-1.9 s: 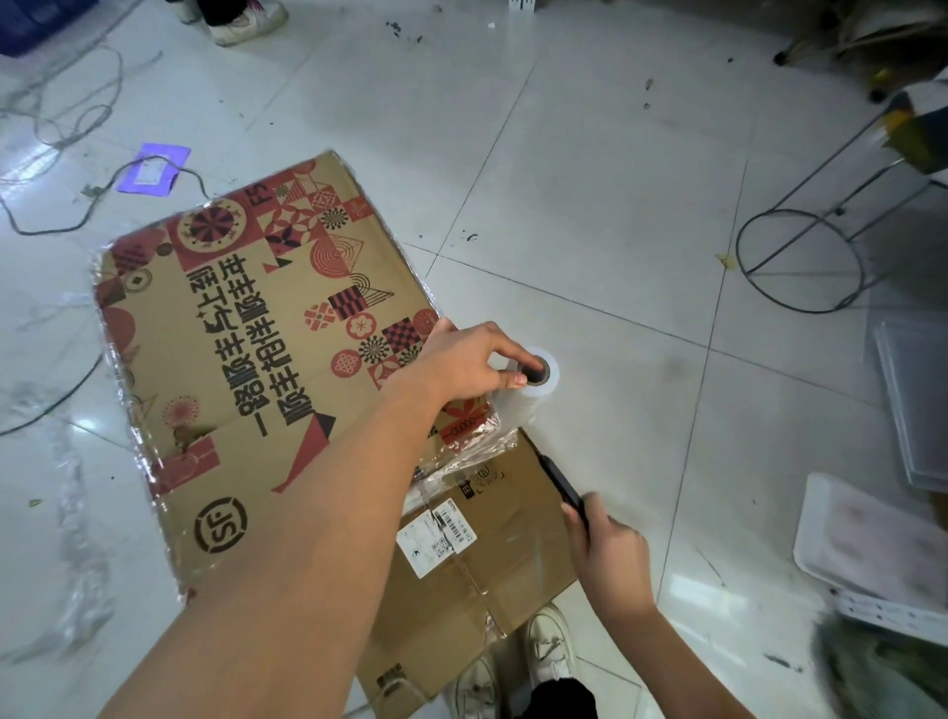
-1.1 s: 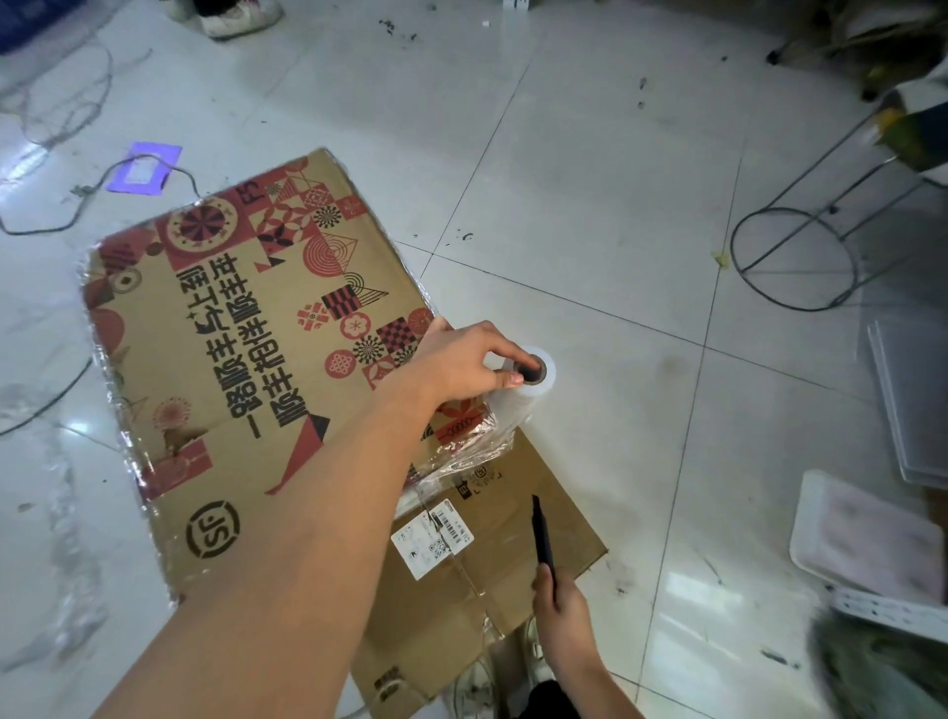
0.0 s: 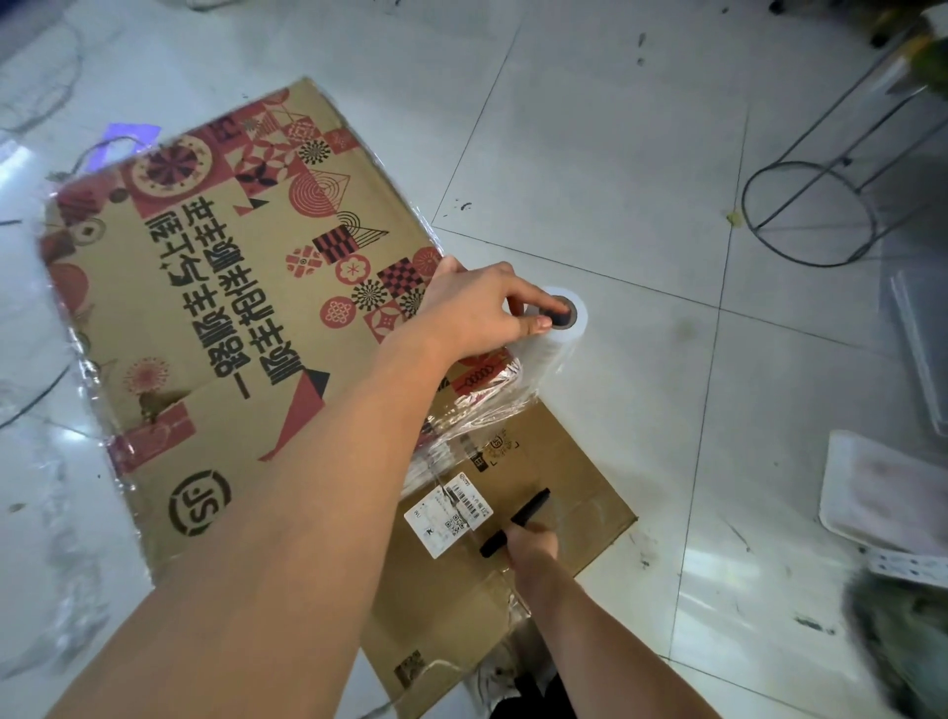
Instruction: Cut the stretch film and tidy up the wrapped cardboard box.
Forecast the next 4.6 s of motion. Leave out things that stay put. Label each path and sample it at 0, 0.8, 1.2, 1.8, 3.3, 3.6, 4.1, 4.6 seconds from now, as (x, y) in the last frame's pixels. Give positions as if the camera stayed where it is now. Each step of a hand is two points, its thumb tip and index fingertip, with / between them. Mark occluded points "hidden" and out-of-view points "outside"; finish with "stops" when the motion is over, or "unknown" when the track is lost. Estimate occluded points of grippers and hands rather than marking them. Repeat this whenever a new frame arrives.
printed cardboard box wrapped in film: (259, 319) (260, 323) (263, 329) (170, 373) (242, 336) (243, 331) (245, 321) (246, 330)
roll of clear stretch film: (551, 334) (539, 345) (537, 341) (523, 333) (586, 284) (601, 267) (613, 264) (638, 275)
left hand: (559, 310)/(571, 297) (570, 394)/(544, 293) (458, 420)/(488, 314) (340, 316)/(387, 118) (499, 94)/(478, 110) (489, 41)/outside (470, 42)/(425, 84) (477, 45)/(439, 59)
right hand: (508, 530)/(510, 530) (514, 396)/(525, 320) (508, 389)/(508, 342) (493, 326)/(470, 282) (557, 214)/(531, 204) (559, 147)/(537, 185) (586, 124)/(571, 178) (634, 125)/(617, 167)

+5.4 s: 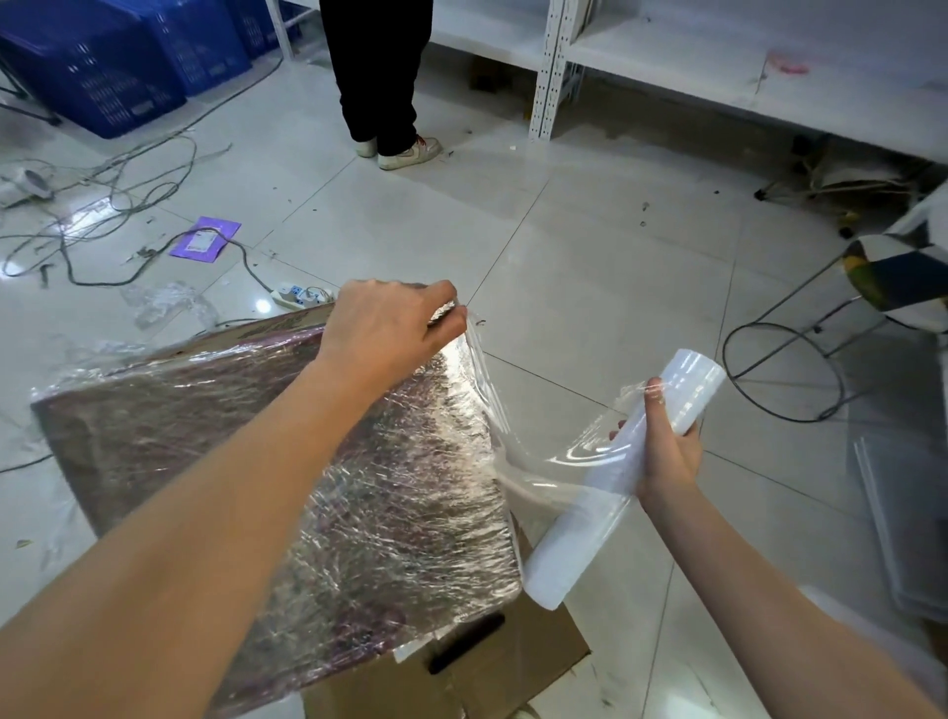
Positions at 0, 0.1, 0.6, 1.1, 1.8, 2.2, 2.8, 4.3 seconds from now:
roll of clear stretch film: (619, 482) (629, 487) (681, 517) (720, 543) (732, 558) (777, 567) (819, 615) hidden
right hand: (646, 378)/(648, 400) (662, 384)/(660, 407) (738, 436)/(725, 471) (784, 474)/(768, 512) (763, 444)/(772, 477) (825, 475)/(837, 522) (755, 481)/(795, 505) unknown

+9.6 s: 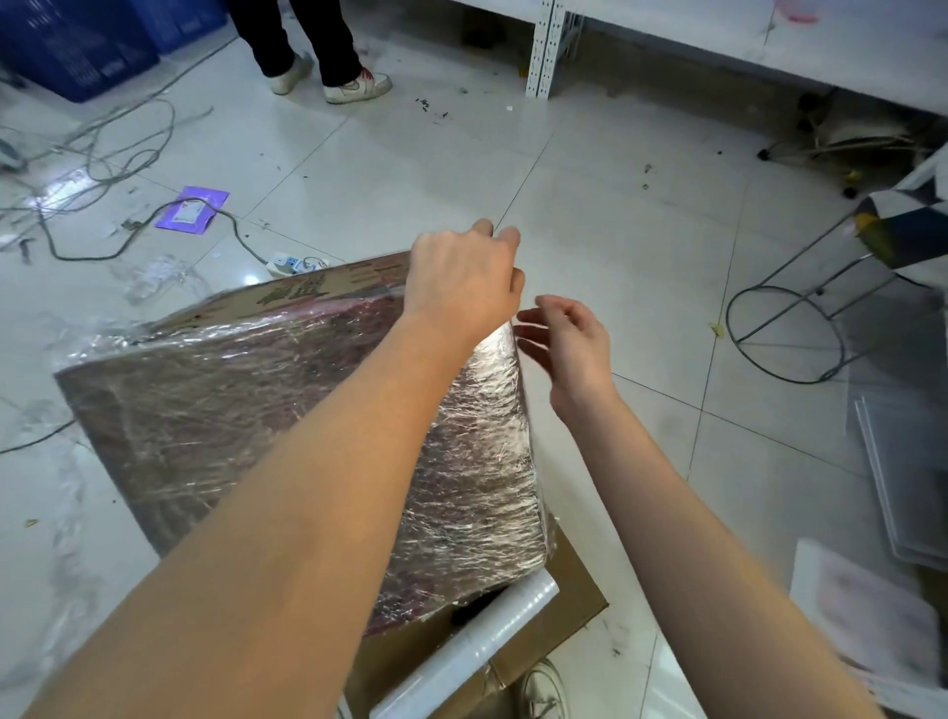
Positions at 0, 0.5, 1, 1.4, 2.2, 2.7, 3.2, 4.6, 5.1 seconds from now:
printed cardboard box wrapped in film: (323, 437) (314, 429) (308, 429) (308, 428) (305, 434) (304, 434) (304, 436) (335, 462) (327, 440)
left hand: (511, 250)/(495, 238) (492, 235)/(476, 233) (492, 232)/(478, 232) (492, 232)/(475, 234) (499, 238)/(483, 235) (495, 243)/(477, 241) (506, 255)/(488, 249) (155, 471)/(162, 487) (243, 603)/(227, 572)
right hand: (538, 303)/(532, 303) (553, 409)/(531, 374) (551, 470)/(533, 468) (542, 507)/(538, 509) (552, 476)/(534, 443) (584, 479)/(558, 460) (544, 503)/(516, 507) (485, 444)/(493, 355) (497, 513)/(497, 411)

